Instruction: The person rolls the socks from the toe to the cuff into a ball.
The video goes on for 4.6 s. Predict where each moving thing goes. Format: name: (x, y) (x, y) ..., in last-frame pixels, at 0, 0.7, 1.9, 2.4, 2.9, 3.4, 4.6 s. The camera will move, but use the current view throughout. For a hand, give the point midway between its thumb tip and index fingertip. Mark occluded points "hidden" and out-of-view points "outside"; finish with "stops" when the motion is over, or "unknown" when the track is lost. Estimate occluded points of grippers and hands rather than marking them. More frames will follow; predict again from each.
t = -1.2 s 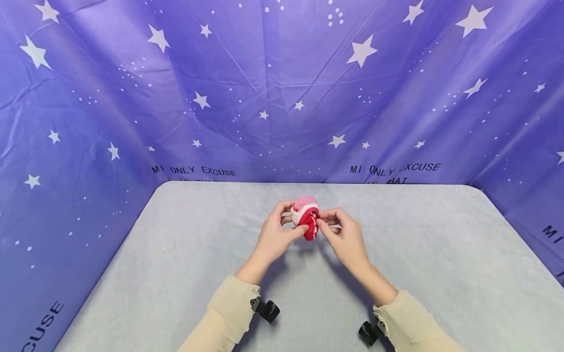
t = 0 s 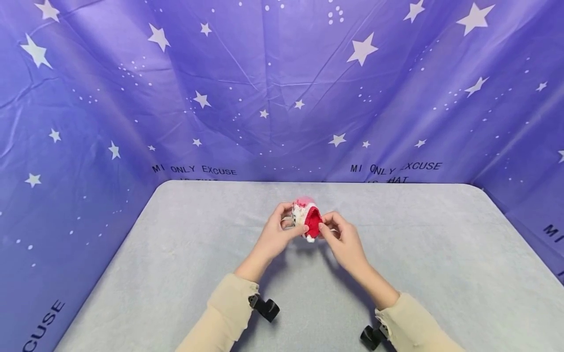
red, pink and white patterned sock bundle: (308, 218) (312, 219) (309, 225) (302, 228) (298, 222) (301, 224) (315, 228)
left hand: (307, 218) (305, 222) (302, 219) (306, 222) (300, 217) (306, 219) (320, 219)

